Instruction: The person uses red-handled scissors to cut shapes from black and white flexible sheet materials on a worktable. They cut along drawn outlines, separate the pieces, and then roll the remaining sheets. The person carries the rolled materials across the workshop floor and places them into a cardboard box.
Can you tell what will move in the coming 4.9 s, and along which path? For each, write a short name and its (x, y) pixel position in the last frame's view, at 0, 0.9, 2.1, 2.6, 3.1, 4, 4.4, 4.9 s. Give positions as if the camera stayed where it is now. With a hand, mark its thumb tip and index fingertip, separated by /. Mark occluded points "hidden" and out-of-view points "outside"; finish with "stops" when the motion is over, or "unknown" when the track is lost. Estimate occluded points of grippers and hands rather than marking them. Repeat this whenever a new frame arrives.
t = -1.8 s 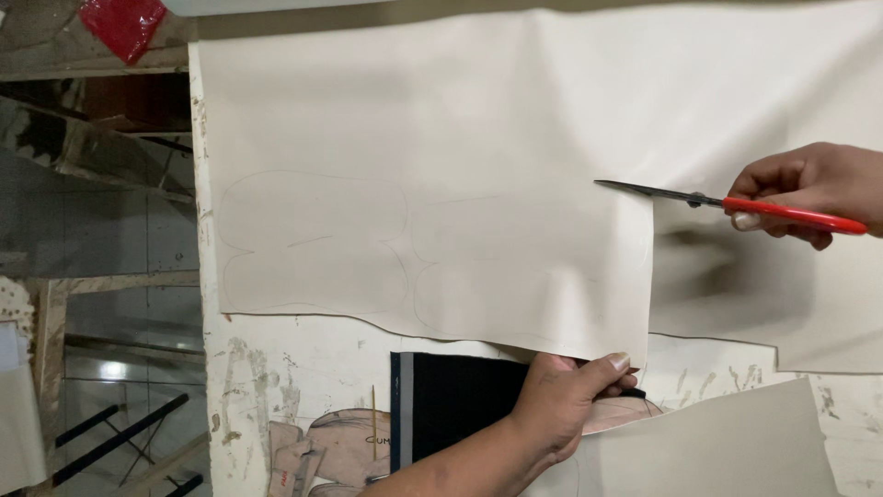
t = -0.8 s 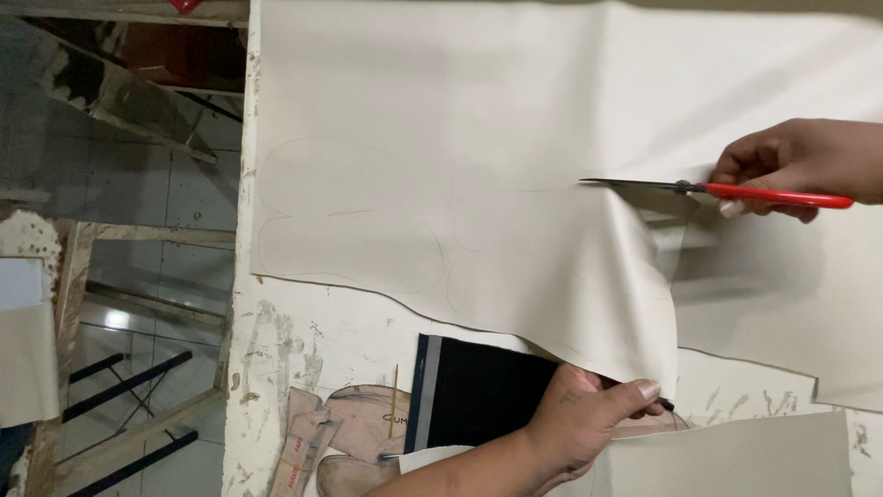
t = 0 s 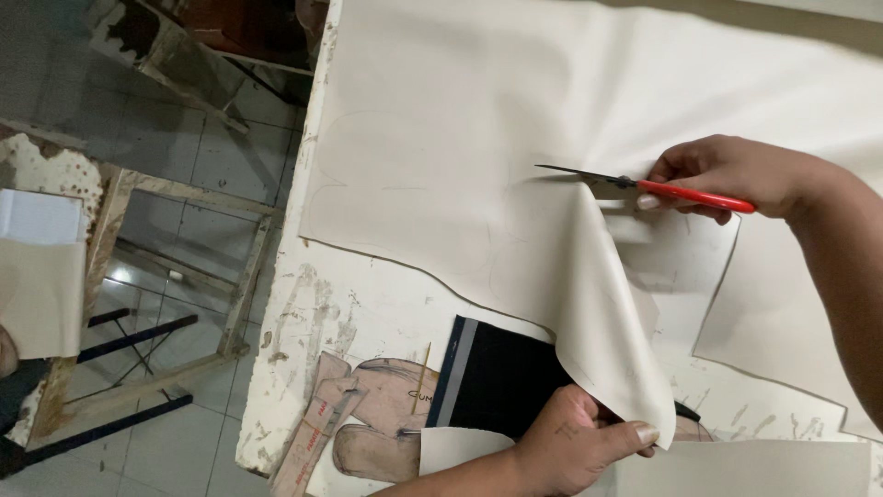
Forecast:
red-handled scissors: (643, 185) (563, 167) (469, 123) (424, 108) (359, 92) (534, 143) stops
cream sheet piece with drawn outlines: (508, 248) (513, 260) (501, 253) (493, 250) (487, 248) (505, 255) (591, 353) (582, 465)
left hand: (649, 432)/(663, 420) (607, 475)/(618, 457) (595, 485)/(606, 462) unknown
right hand: (639, 198)/(650, 205) (556, 179)/(588, 187) (472, 134)/(503, 137) (428, 122)/(463, 121) (366, 101)/(404, 92) (610, 403)/(592, 380) outside outside

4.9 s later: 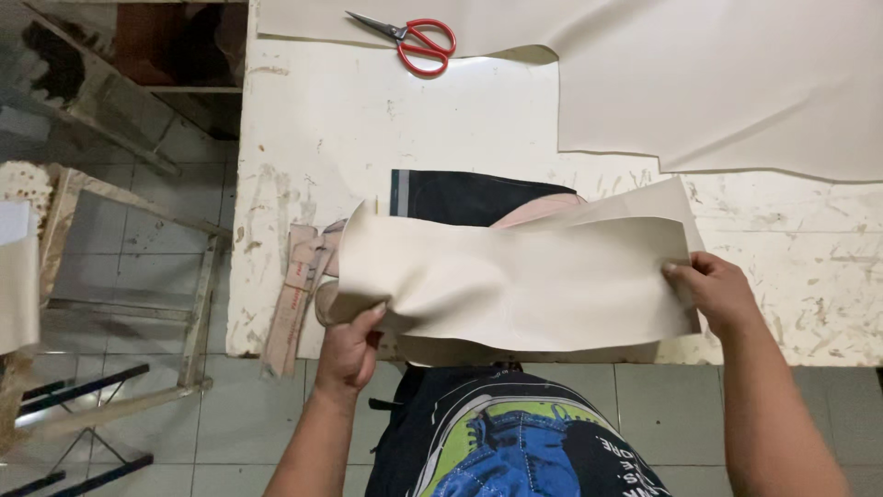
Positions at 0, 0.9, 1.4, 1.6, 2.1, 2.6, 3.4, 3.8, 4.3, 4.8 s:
cream sheet piece with drawn outlines: (513, 283) (539, 265) (535, 186) (520, 157) (484, 136) stops
cream sheet piece with white backing: (635, 204) (654, 178) (672, 60) (526, 98) (590, 77) stops
black sheet piece with grey stripe: (476, 197) (476, 197) (476, 197) (476, 197) (476, 197) (476, 197) (476, 197) (488, 246) (507, 250) (512, 187)
stack of pink insole templates: (538, 208) (538, 208) (538, 208) (538, 208) (539, 275) (539, 282) (638, 283) (679, 281) (668, 263) (668, 263)
left hand: (379, 303)/(380, 284) (406, 313)/(392, 312) (338, 239)/(333, 224) (337, 152)/(337, 140) (412, 187)/(371, 165) (489, 278)/(467, 240) (465, 260)/(448, 228) (439, 279)/(433, 257) (473, 264)/(471, 254) (496, 192)/(487, 173)
right hand: (665, 264)/(669, 262) (694, 257)/(691, 240) (721, 164)/(718, 145) (675, 131)/(683, 116) (580, 256)/(615, 235) (589, 266)/(614, 244) (686, 274)/(701, 254) (713, 261)/(765, 241) (582, 246)/(563, 266) (525, 198)/(507, 199)

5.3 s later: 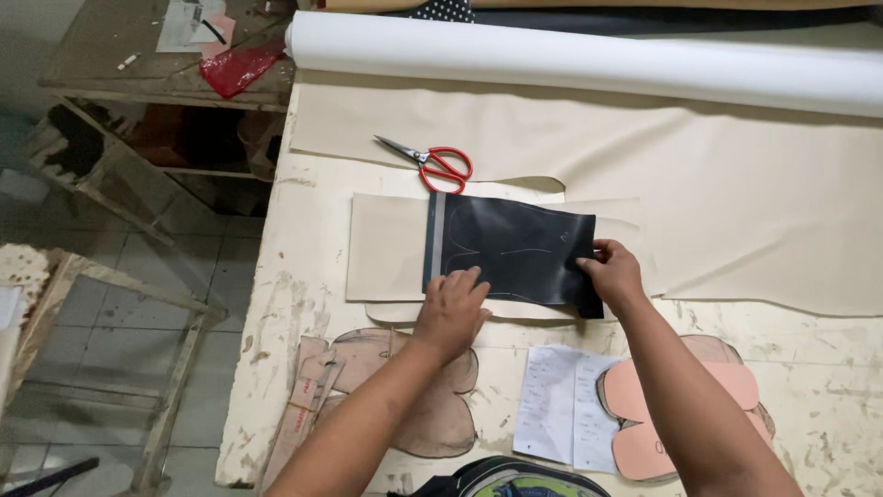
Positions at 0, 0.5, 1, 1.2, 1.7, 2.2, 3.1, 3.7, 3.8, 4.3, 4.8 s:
cream sheet piece with drawn outlines: (407, 248) (412, 252) (409, 250) (408, 250) (405, 246) (400, 259) outside outside outside outside outside
cream sheet piece with white backing: (483, 312) (421, 320) (542, 314) (548, 317) (503, 255) (401, 280) outside outside outside outside outside
black sheet piece with grey stripe: (513, 251) (521, 250) (469, 237) (469, 240) (454, 233) (304, 247) outside hidden hidden hidden hidden
left hand: (490, 312)/(489, 282) (512, 318)/(513, 283) (510, 321)/(505, 284) (506, 315)/(502, 282) (479, 265)/(474, 253) (391, 287)/(398, 264) outside outside outside outside outside
right hand: (572, 252)/(584, 235) (609, 255)/(655, 253) (556, 255)/(583, 247) (554, 266)/(583, 250) (511, 261)/(537, 245) (430, 325)/(430, 276) outside outside outside outside outside/(26, 362)

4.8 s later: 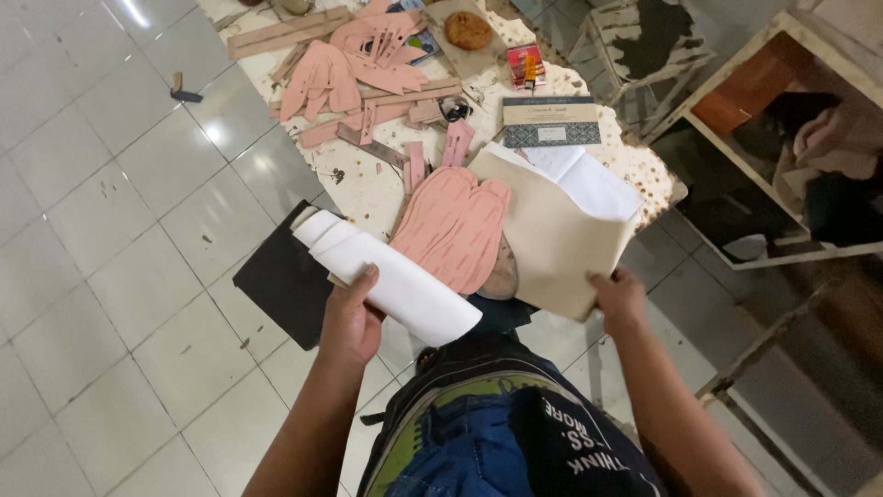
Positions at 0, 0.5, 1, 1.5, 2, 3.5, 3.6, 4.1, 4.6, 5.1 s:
cream sheet piece with drawn outlines: (386, 279) (455, 227) (390, 297) (367, 317) (366, 303) (364, 459) (376, 464) (363, 422) (368, 290) (431, 245)
cream sheet piece with white backing: (400, 289) (465, 255) (407, 322) (389, 340) (392, 332) (382, 465) (391, 470) (384, 425) (382, 305) (447, 251)
beige sheet piece: (559, 242) (499, 158) (390, 237) (366, 263) (377, 259) (340, 139) (352, 134) (421, 143) (556, 144) (500, 169)
black sheet piece: hidden hidden (521, 278) (519, 254) (555, 187) (401, 442) (412, 448) (420, 121) (465, 103) (285, 309)
dark teal sheet piece: (499, 312) (499, 312) (499, 312) (499, 312) (519, 283) (390, 287) (398, 296) (408, 268) (503, 176) (348, 319)
left hand: (369, 269)/(369, 251) (438, 185)/(456, 172) (381, 234)/(375, 214) (351, 263)/(348, 243) (363, 257)/(355, 237) (346, 286)/(363, 251) (355, 287)/(372, 249) (336, 259)/(337, 246) (352, 255)/(356, 246) (367, 268)/(386, 254)
right hand: (590, 266)/(600, 265) (481, 220)/(480, 187) (540, 247)/(545, 240) (515, 260)/(520, 254) (565, 172)/(567, 162) (476, 249)/(419, 250) (479, 239)/(417, 235) (485, 251)/(454, 235) (484, 244)/(491, 216) (408, 359)/(403, 274)

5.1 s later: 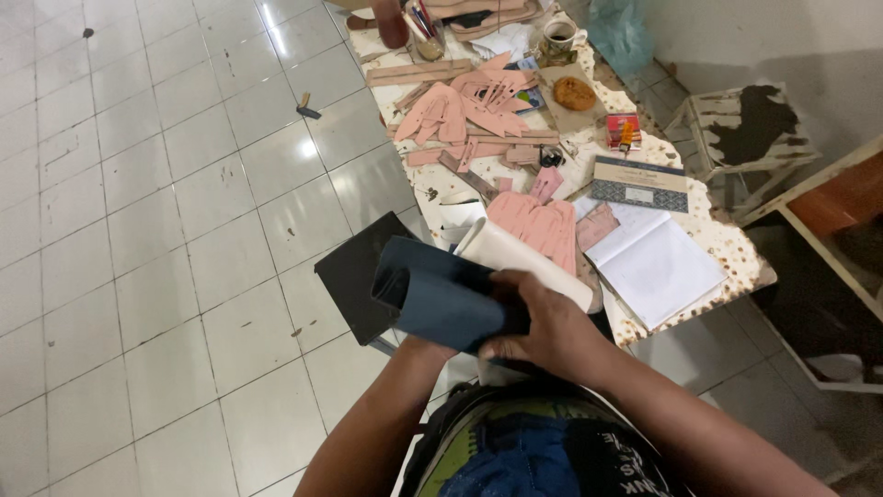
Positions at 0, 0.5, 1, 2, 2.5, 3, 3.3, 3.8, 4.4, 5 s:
cream sheet piece with drawn outlines: (517, 265) (492, 265) (492, 298) (460, 310) (467, 295) (454, 283) (441, 288) (445, 279) (473, 273) (470, 303)
cream sheet piece with white backing: (531, 273) (494, 348) (496, 325) (464, 332) (471, 318) (461, 303) (448, 308) (444, 299) (472, 296) (471, 325)
beige sheet piece: (609, 202) (560, 215) (521, 225) (471, 223) (484, 202) (456, 177) (450, 190) (478, 192) (513, 182) (499, 193)
black sheet piece: (390, 283) (398, 252) (503, 200) (456, 202) (466, 180) (433, 162) (438, 169) (473, 167) (509, 155) (488, 167)
dark teal sheet piece: (448, 301) (457, 277) (535, 297) (490, 302) (503, 287) (487, 262) (475, 270) (479, 272) (513, 262) (512, 290)
black smartphone: (606, 330) (606, 330) (597, 334) (586, 338) (602, 336) (602, 438) outside outside hidden hidden
left hand: (456, 272)/(474, 265) (450, 271)/(462, 266) (493, 290)/(497, 275) (457, 301)/(466, 285) (466, 283)/(475, 268) (443, 269)/(452, 256) (429, 274)/(441, 264) (441, 271)/(451, 261) (469, 266)/(478, 258) (458, 283)/(473, 265)
right hand: (488, 354)/(498, 277) (494, 326)/(491, 276) (548, 298)/(542, 268) (564, 356)/(607, 326) (588, 369)/(631, 344) outside/(652, 493) outside outside outside outside

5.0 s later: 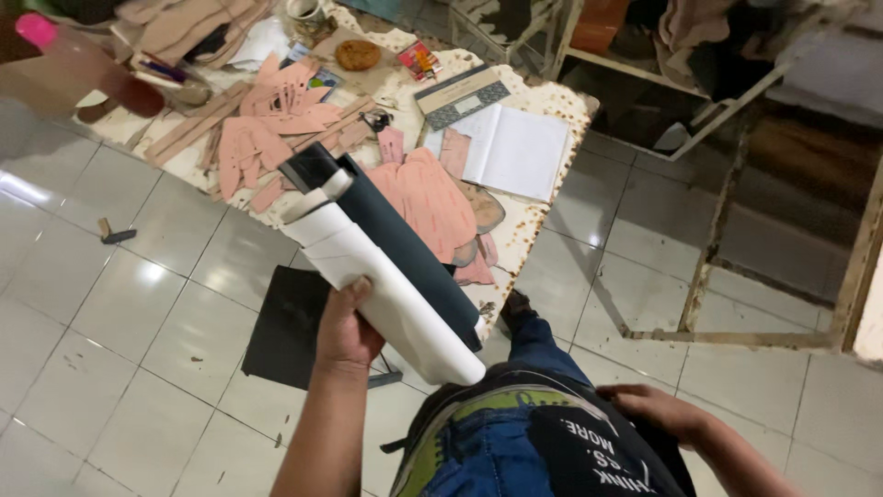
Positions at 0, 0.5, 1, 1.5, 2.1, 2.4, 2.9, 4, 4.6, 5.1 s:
cream sheet piece with drawn outlines: (386, 293) (386, 354) outside outside outside outside outside outside outside outside
cream sheet piece with white backing: (400, 309) (400, 362) outside outside outside outside outside outside outside outside
beige sheet piece: (337, 184) (303, 266) (197, 449) outside hidden hidden hidden hidden hidden outside
black sheet piece: (309, 168) (267, 265) (152, 476) outside outside outside outside outside outside outside
dark teal sheet piece: (411, 255) (393, 308) (306, 447) outside outside outside outside hidden outside outside
left hand: (361, 285)/(364, 260) (360, 352)/(360, 321) outside/(287, 471) outside outside outside outside outside outside outside
right hand: (619, 406)/(600, 402) (584, 354)/(588, 360) (462, 381)/(454, 356) outside outside outside outside outside outside outside

